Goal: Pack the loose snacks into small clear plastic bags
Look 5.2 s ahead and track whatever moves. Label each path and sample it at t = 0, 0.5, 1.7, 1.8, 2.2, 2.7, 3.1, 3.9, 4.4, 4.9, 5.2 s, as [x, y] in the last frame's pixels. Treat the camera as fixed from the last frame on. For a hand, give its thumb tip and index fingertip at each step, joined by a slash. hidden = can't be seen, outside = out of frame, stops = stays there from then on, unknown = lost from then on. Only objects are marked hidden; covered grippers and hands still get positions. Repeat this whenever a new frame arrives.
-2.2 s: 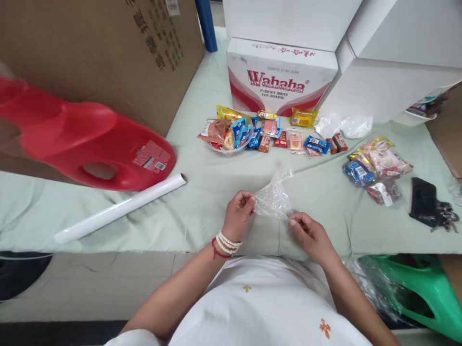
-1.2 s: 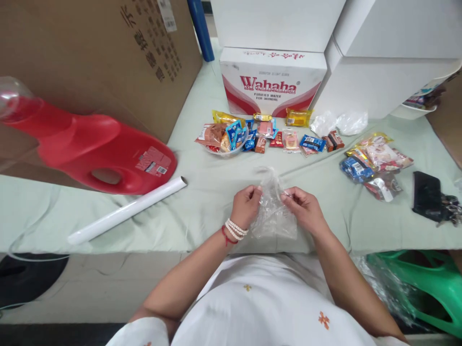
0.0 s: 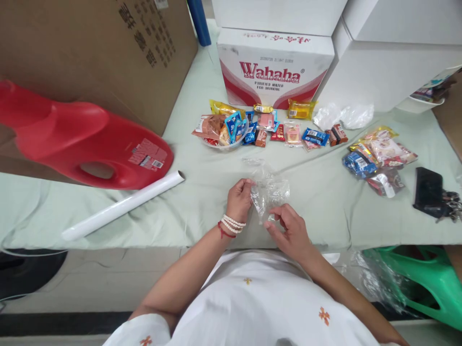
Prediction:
clear plastic wrap sheet: [268, 192] [264, 188] [266, 196] [263, 193] [285, 189] [281, 189] [270, 191] [287, 190] [278, 190] stops
pink snack packet: [293, 134] [293, 134] [293, 134] [293, 134] [293, 134] [293, 134] [293, 134] [293, 134] [292, 134] [283, 124] [277, 118]
left hand: [252, 178]/[254, 186] [247, 198]/[240, 199] [239, 212]/[240, 206] [246, 204]/[244, 195] [265, 185]/[262, 193] [250, 181]/[253, 187] [228, 180]/[232, 186] [261, 199]/[257, 176] [261, 198]/[258, 175] [261, 198]/[258, 176] [263, 199]/[254, 172]
right hand: [266, 225]/[267, 215] [266, 207]/[268, 215] [283, 182]/[283, 190] [278, 182]/[278, 191] [306, 182]/[302, 188] [308, 189]/[306, 176] [304, 157]/[303, 163] [319, 145]/[319, 150] [289, 139]/[297, 137] [256, 123]/[264, 121] [276, 127]/[283, 124]

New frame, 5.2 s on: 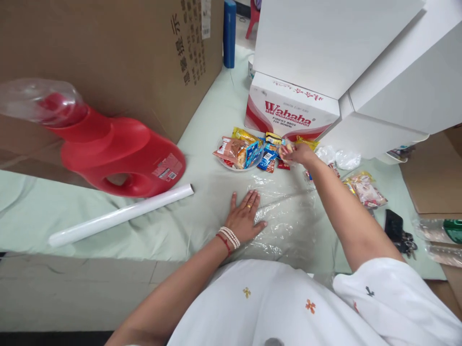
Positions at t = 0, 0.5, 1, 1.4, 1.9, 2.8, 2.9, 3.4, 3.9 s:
clear plastic wrap sheet: [283, 217] [283, 217] [283, 217] [283, 217] [282, 216] [286, 219] [287, 216] [283, 210] [282, 207]
pink snack packet: [287, 151] [277, 216] [279, 217] [278, 218] [288, 217] [288, 217] [288, 217] [288, 217] [283, 214]
pink snack packet: [284, 153] [277, 216] [278, 217] [278, 218] [288, 217] [288, 217] [288, 217] [288, 217] [283, 214]
left hand: [266, 222]/[261, 195] [265, 221]/[260, 196] [259, 218]/[257, 194] [256, 219]/[254, 193] [238, 238]/[257, 221] [256, 242]/[264, 240] [257, 231]/[260, 235] [254, 206]/[251, 212] [262, 221]/[270, 212]
right hand: [285, 158]/[291, 156] [281, 225]/[276, 208] [279, 224]/[273, 210] [282, 225]/[275, 210] [308, 248]/[298, 244] [305, 218]/[302, 222] [307, 218]/[303, 221] [309, 215]/[309, 220] [284, 216]/[274, 208]

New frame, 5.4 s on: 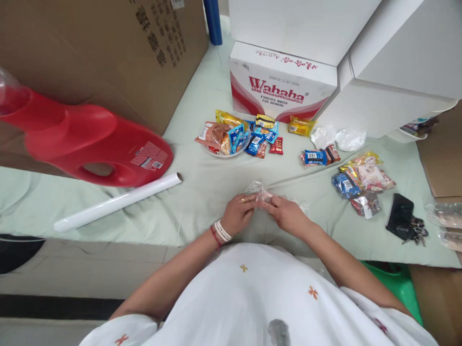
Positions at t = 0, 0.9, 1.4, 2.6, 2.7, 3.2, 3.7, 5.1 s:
clear plastic wrap sheet: [266, 197] [276, 203] [281, 204] [292, 205] [300, 204] [345, 203] stops
pink snack packet: [264, 199] [266, 201] [272, 204] [293, 205] [301, 204] [345, 203] stops
pink snack packet: [264, 199] [266, 201] [271, 203] [289, 205] [298, 204] [339, 202] hidden hidden
clear plastic wrap sheet: [324, 136] [324, 136] [324, 136] [324, 136] [324, 136] [324, 136] [325, 135] [276, 204]
left hand: [252, 207]/[260, 208] [243, 183]/[240, 180] [266, 201]/[273, 201] [292, 230]/[298, 208] [286, 225]/[292, 204] [221, 225]/[218, 211] [199, 244]/[201, 238] [268, 187]/[261, 192]
right hand: [273, 211]/[257, 206] [272, 215]/[257, 210] [274, 222]/[262, 219] [298, 209]/[292, 202] [313, 208]/[308, 202] [358, 200]/[362, 199] [325, 140]/[323, 141] [311, 199]/[310, 206]

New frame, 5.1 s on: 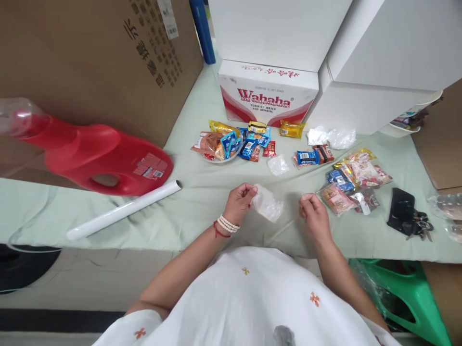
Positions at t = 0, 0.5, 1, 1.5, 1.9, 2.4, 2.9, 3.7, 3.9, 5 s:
clear plastic wrap sheet: [267, 204] [271, 207] [275, 207] [283, 205] [290, 200] [272, 196] [270, 193] [290, 187] [271, 206] [269, 215]
left hand: [259, 187]/[254, 193] [257, 189]/[252, 192] [230, 226]/[232, 221] [279, 194]/[279, 193] [277, 198]/[279, 200] [260, 192]/[260, 192] [256, 189]/[256, 188] [254, 205]/[260, 205] [246, 225]/[255, 231] [231, 199]/[228, 201]
right hand: [301, 196]/[302, 203] [290, 199]/[288, 199] [307, 199]/[307, 199] [296, 204]/[293, 203] [311, 194]/[306, 193] [297, 188]/[296, 188] [293, 184]/[293, 185] [323, 196]/[324, 190] [302, 228]/[293, 226] [300, 195]/[302, 197]

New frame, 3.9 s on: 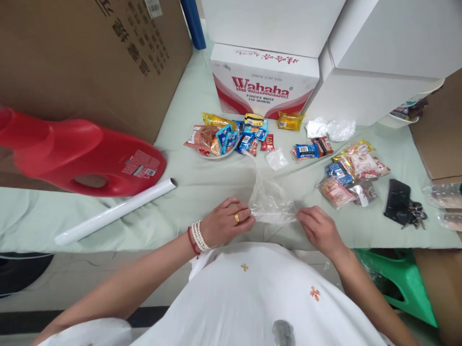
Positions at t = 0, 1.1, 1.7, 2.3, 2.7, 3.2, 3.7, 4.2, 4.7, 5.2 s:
clear plastic wrap sheet: [272, 202] [269, 211] [260, 213] [258, 212] [254, 207] [262, 200] [249, 205] stops
blue snack packet: [306, 151] [306, 151] [306, 151] [306, 151] [306, 151] [306, 151] [306, 151] [303, 151] [244, 132] [251, 138]
left hand: [247, 222]/[256, 228] [230, 196]/[227, 197] [240, 199]/[240, 185] [243, 189]/[241, 191] [224, 167]/[220, 171] [222, 176]/[217, 172] [210, 233]/[226, 220] [237, 211]/[242, 196] stops
right hand: [303, 223]/[294, 221] [302, 190]/[302, 192] [280, 197]/[275, 191] [278, 200]/[277, 201] [286, 196]/[287, 197] [304, 178]/[306, 174] [299, 226]/[291, 223] [304, 158]/[304, 148] [247, 144]/[238, 128] [252, 156]/[252, 143]

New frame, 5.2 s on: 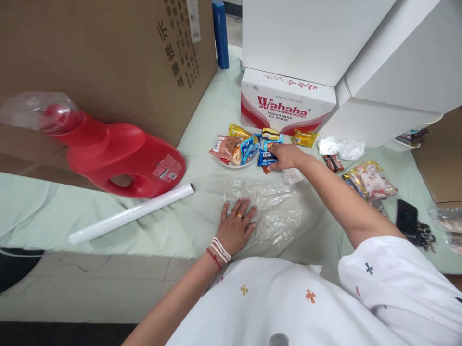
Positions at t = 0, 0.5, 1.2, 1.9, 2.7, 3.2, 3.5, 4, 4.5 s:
clear plastic wrap sheet: [266, 213] [266, 213] [266, 213] [266, 213] [257, 211] [260, 204] [259, 202] [260, 201] [259, 206]
blue snack packet: [269, 152] [268, 213] [256, 211] [258, 208] [258, 208] [258, 208] [258, 208] [260, 206] [249, 204]
blue snack packet: [267, 160] [267, 216] [256, 213] [258, 210] [258, 210] [258, 210] [258, 210] [261, 208] [249, 205]
left hand: [253, 224]/[257, 208] [254, 223]/[256, 205] [242, 223]/[238, 200] [223, 222]/[229, 213] [229, 211]/[235, 211] [227, 198]/[225, 204] [223, 197]/[223, 200] [247, 206]/[253, 199] [233, 202]/[240, 201]
right hand: [268, 168]/[268, 156] [275, 221]/[266, 204] [263, 215]/[254, 202] [287, 238]/[283, 239] [281, 211]/[282, 215] [268, 193]/[257, 182] [249, 183]/[250, 187] [249, 173]/[257, 182] [255, 216]/[241, 206]

